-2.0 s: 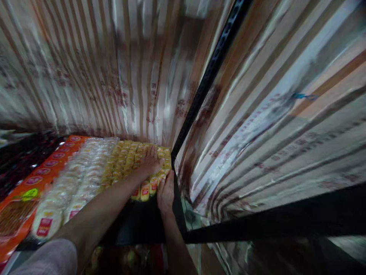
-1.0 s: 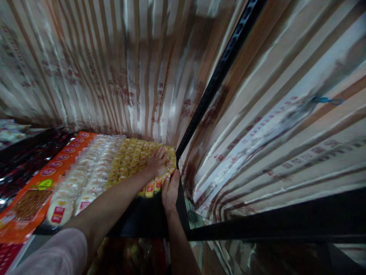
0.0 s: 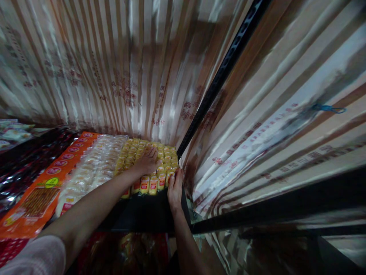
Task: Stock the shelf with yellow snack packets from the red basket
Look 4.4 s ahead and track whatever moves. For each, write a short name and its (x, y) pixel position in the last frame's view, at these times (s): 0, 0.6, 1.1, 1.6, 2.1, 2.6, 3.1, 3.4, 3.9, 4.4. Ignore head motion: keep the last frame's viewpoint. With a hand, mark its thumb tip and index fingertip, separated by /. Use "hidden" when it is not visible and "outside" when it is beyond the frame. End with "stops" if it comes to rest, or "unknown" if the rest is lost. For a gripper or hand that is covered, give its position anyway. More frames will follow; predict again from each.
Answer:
yellow snack packet with red label: (170, 177) (170, 178) (175, 174) (176, 172) (175, 171) (175, 171) stops
left hand: (161, 161)/(158, 153) (166, 166)/(164, 156) (155, 215)/(164, 204) (162, 204)/(170, 193) (167, 201)/(172, 188) (167, 201)/(172, 189) (167, 202)/(171, 192) (159, 207)/(164, 197) (159, 203)/(162, 191) (158, 204)/(162, 192)
right hand: (173, 178)/(179, 170) (172, 180)/(177, 172) (171, 184)/(174, 177) (173, 185)/(173, 176) (177, 182)/(176, 173) (177, 182)/(177, 173) (178, 186)/(178, 175) (176, 190)/(174, 179) stops

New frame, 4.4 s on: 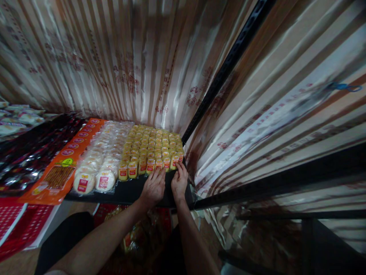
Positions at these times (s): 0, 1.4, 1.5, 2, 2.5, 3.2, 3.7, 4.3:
left hand: (164, 183)/(167, 173) (155, 185)/(158, 176) (154, 185)/(157, 176) (156, 182)/(160, 172) stops
right hand: (178, 173)/(176, 163) (167, 179)/(163, 166) (167, 178)/(162, 166) (165, 177)/(162, 164) (166, 177)/(162, 163) (174, 176)/(173, 163) (176, 176)/(172, 164) (181, 164)/(184, 156)

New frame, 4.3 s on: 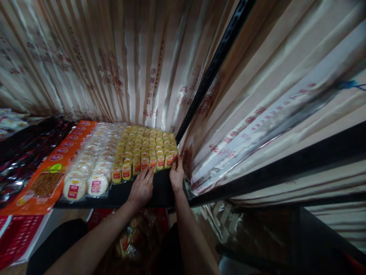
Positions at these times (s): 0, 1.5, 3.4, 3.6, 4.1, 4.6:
left hand: (150, 182)/(155, 173) (151, 184)/(155, 174) (137, 218)/(138, 216) (134, 220)/(135, 218) (124, 228)/(125, 223) (121, 243)/(121, 226)
right hand: (175, 163)/(178, 155) (172, 162)/(175, 155) (138, 225)/(137, 216) (137, 226)/(134, 218) (141, 228)/(138, 217) (144, 226)/(143, 217)

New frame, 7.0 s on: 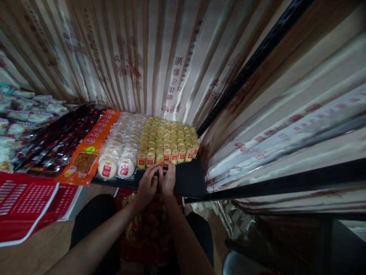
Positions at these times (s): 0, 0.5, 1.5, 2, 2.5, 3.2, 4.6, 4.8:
yellow snack packet with red label: hidden hidden hidden hidden hidden (157, 207) (198, 140) (201, 136)
left hand: (155, 176)/(160, 168) (154, 180)/(159, 170) (148, 187)/(156, 182) unknown
right hand: (162, 167)/(163, 163) (161, 171)/(160, 164) (162, 177)/(157, 163) (153, 213)/(149, 210) (149, 221)/(148, 215) (157, 217)/(158, 206) (199, 150)/(204, 147) (196, 148)/(201, 144)

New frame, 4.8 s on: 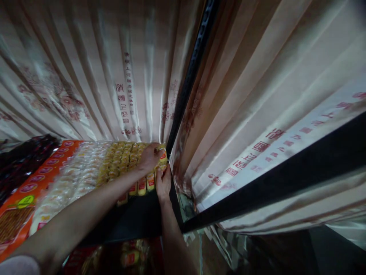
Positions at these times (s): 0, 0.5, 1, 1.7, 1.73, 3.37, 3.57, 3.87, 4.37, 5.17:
yellow snack packet with red label: (162, 156) (169, 150) (168, 146) (166, 148) (166, 148) hidden hidden hidden hidden (169, 161)
left hand: (162, 150)/(161, 146) (171, 147)/(170, 145) (169, 142)/(169, 142) (166, 145)/(167, 143) (167, 145)/(167, 143) unknown
right hand: (161, 169)/(168, 163) (160, 169)/(167, 163) (168, 159)/(168, 158) (163, 156)/(164, 154) (163, 156)/(164, 154) (165, 161)/(164, 155) (166, 161)/(165, 155) (167, 161)/(165, 155) (167, 162)/(166, 156) (169, 172)/(168, 165)

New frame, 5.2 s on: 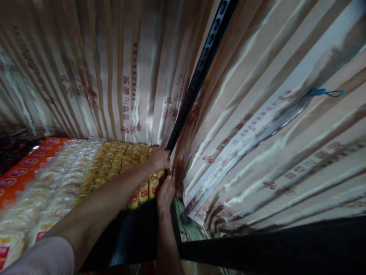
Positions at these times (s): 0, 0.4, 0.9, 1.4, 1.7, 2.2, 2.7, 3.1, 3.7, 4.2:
yellow snack packet with red label: hidden hidden hidden hidden hidden outside outside outside (127, 251) (153, 176)
left hand: (169, 158)/(170, 153) (134, 246)/(147, 241) outside outside outside outside outside outside (121, 251)/(121, 242) (151, 170)/(151, 163)
right hand: (170, 177)/(168, 169) (154, 250)/(148, 237) outside outside outside outside outside outside (153, 250)/(149, 235) (162, 185)/(168, 177)

